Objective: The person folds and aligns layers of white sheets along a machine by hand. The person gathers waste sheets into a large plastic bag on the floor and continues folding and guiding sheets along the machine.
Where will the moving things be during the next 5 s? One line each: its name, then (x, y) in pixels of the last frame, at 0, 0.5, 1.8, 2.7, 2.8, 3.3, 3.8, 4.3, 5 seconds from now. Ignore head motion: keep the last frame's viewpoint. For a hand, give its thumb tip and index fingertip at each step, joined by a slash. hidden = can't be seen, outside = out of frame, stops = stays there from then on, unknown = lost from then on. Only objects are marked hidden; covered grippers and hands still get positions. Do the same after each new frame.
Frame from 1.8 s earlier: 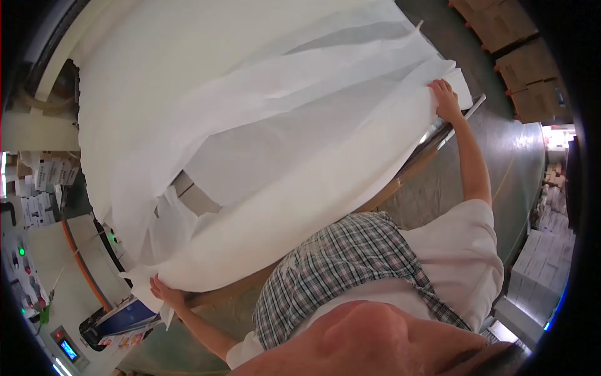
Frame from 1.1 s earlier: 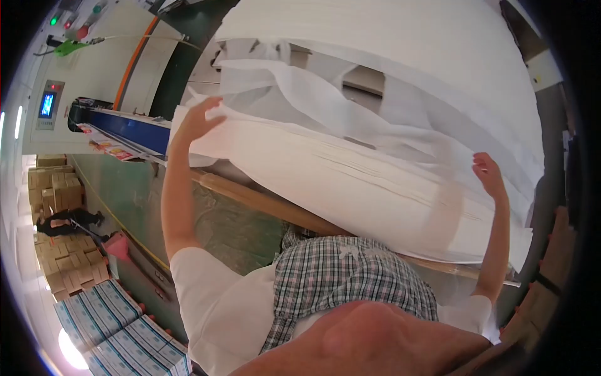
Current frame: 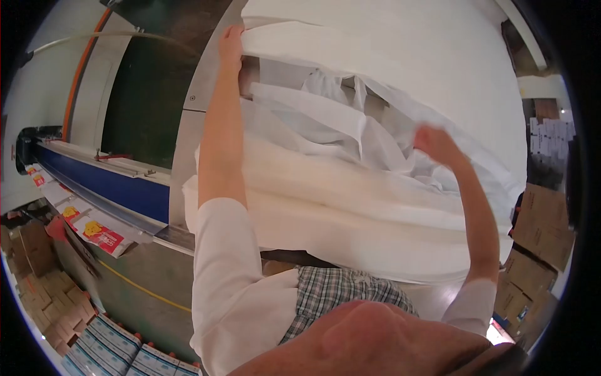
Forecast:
bundle of white waste sheets: (343, 209) (343, 209) (343, 209) (408, 209) (409, 209) (452, 208) (470, 211) (479, 228) (494, 236)
left hand: (242, 28)/(247, 29) (253, 25)/(250, 32) (335, 86)/(348, 55) (357, 238)/(366, 221) (358, 235)/(365, 220) (436, 245)/(449, 239) (497, 254)/(506, 247) (514, 254)/(516, 247) (515, 243)/(515, 235)
right hand: (416, 143)/(419, 139) (384, 57)/(381, 58) (515, 173)/(517, 164) (504, 255)/(509, 248) (505, 253)/(510, 245) (513, 262)/(518, 258) (481, 267)/(477, 263) (497, 245)/(492, 242) (502, 241)/(498, 241)

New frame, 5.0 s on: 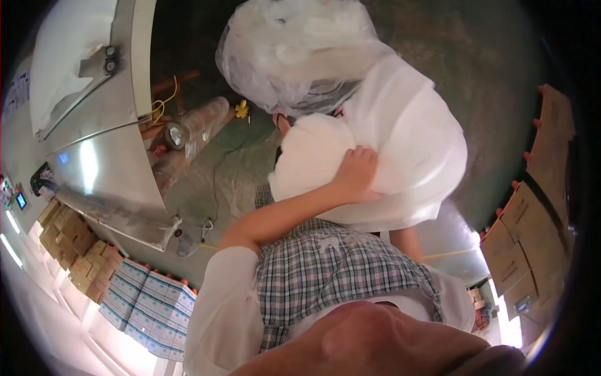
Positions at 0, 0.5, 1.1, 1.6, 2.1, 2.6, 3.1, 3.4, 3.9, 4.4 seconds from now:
bundle of white waste sheets: (376, 150) (315, 93) (300, 49) (308, 50) (309, 56) (288, 59) (288, 59) (283, 58) (276, 67) (282, 51)
large clear plastic bag: (291, 56) (291, 56) (291, 56) (291, 56) (291, 56) (248, 59) (260, 77) (253, 49) (259, 71) (269, 58)
left hand: (376, 193)/(374, 161) (309, 88)/(291, 81) (291, 52)/(280, 56) (276, 65)/(265, 63) (238, 77)/(238, 77) (204, 70)/(205, 70) (192, 95)/(191, 92) (197, 99)/(195, 96) (194, 72)/(197, 76) (193, 53)/(195, 56)
right hand: (385, 169)/(380, 166) (336, 88)/(331, 89) (310, 42)/(313, 39) (319, 35)/(334, 18) (326, 37)/(332, 28) (283, 104)/(282, 102) (329, 111)/(339, 112) (267, 47)/(277, 37) (283, 110)/(284, 111) (343, 97)/(343, 98)

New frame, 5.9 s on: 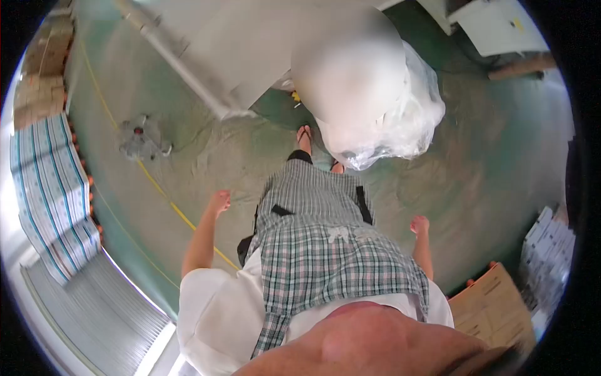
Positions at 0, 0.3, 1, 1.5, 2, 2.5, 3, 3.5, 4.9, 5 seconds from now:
left hand: (229, 194)/(232, 195) (239, 225)/(245, 226) (147, 171)/(153, 173) (128, 117)/(132, 120) (125, 102)/(126, 105) (109, 62)/(110, 63) (101, 41)/(103, 41) (99, 53)/(101, 54) (105, 19)/(108, 21) (99, 5)/(103, 6)
right hand: (413, 216)/(411, 217) (402, 163)/(403, 161) (177, 115)/(183, 107) (189, 66)/(193, 69) (203, 34)/(211, 33) (200, 42)/(206, 44) (169, 12)/(175, 11) (174, 22)/(181, 20) outside outside

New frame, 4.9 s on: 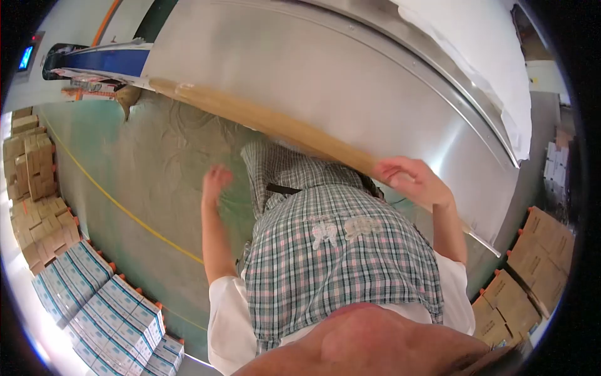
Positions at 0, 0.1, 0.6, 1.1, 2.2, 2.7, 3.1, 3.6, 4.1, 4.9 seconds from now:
left hand: (221, 167)/(226, 168) (203, 142)/(208, 141) (194, 33)/(197, 29) (217, 40)/(220, 35) outside outside outside outside outside outside
right hand: (393, 182)/(383, 166) (399, 154)/(394, 138) (384, 134)/(398, 118) (393, 124)/(404, 119) outside (331, 17)/(334, 20) (324, 15)/(329, 18) (325, 15)/(328, 18) (324, 16)/(328, 20) outside

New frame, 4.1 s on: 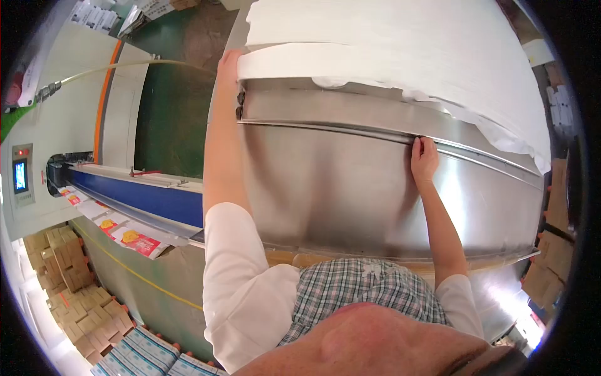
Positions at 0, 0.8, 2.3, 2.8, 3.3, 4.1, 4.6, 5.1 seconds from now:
long narrow stack of white sheets: (399, 77) (416, 84) (492, 122) (485, 129) (484, 218) (461, 226) (456, 205) (467, 210)
left hand: (237, 51)/(243, 52) (345, 95)/(344, 51) (305, 74)/(308, 52) (302, 50)/(296, 26) (288, 189)/(284, 163) (265, 208)/(271, 175) (368, 168)/(371, 155) (423, 246)/(422, 236)
right hand: (418, 139)/(421, 143) (387, 81)/(384, 76) (539, 157)/(537, 135) (559, 158)/(562, 147) (547, 221)/(552, 211) (532, 224)/(529, 216) (535, 209)/(534, 203) (505, 194)/(503, 181)

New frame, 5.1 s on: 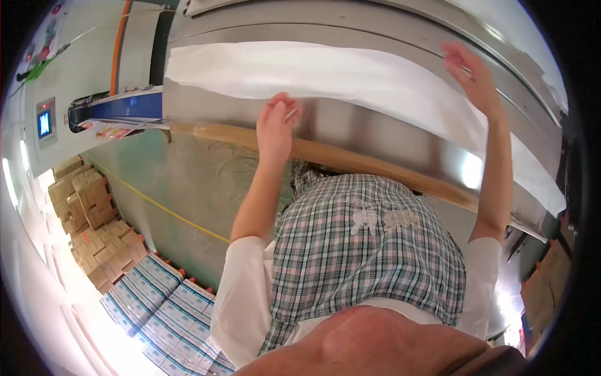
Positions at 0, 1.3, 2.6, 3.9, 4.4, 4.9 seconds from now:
long narrow stack of white sheets: (380, 80) (240, 67) (243, 68) (236, 55) (292, 62) (273, 62)
left hand: (288, 105)/(293, 97) (166, 90)/(162, 84) (168, 89)/(167, 84) (160, 60)/(165, 54) (174, 58)/(173, 53) (183, 53)/(178, 42)
right hand: (450, 64)/(445, 48) (195, 76)/(190, 68) (175, 54)/(190, 49) (153, 63)/(147, 59) (218, 65)/(211, 56) (268, 75)/(257, 59)

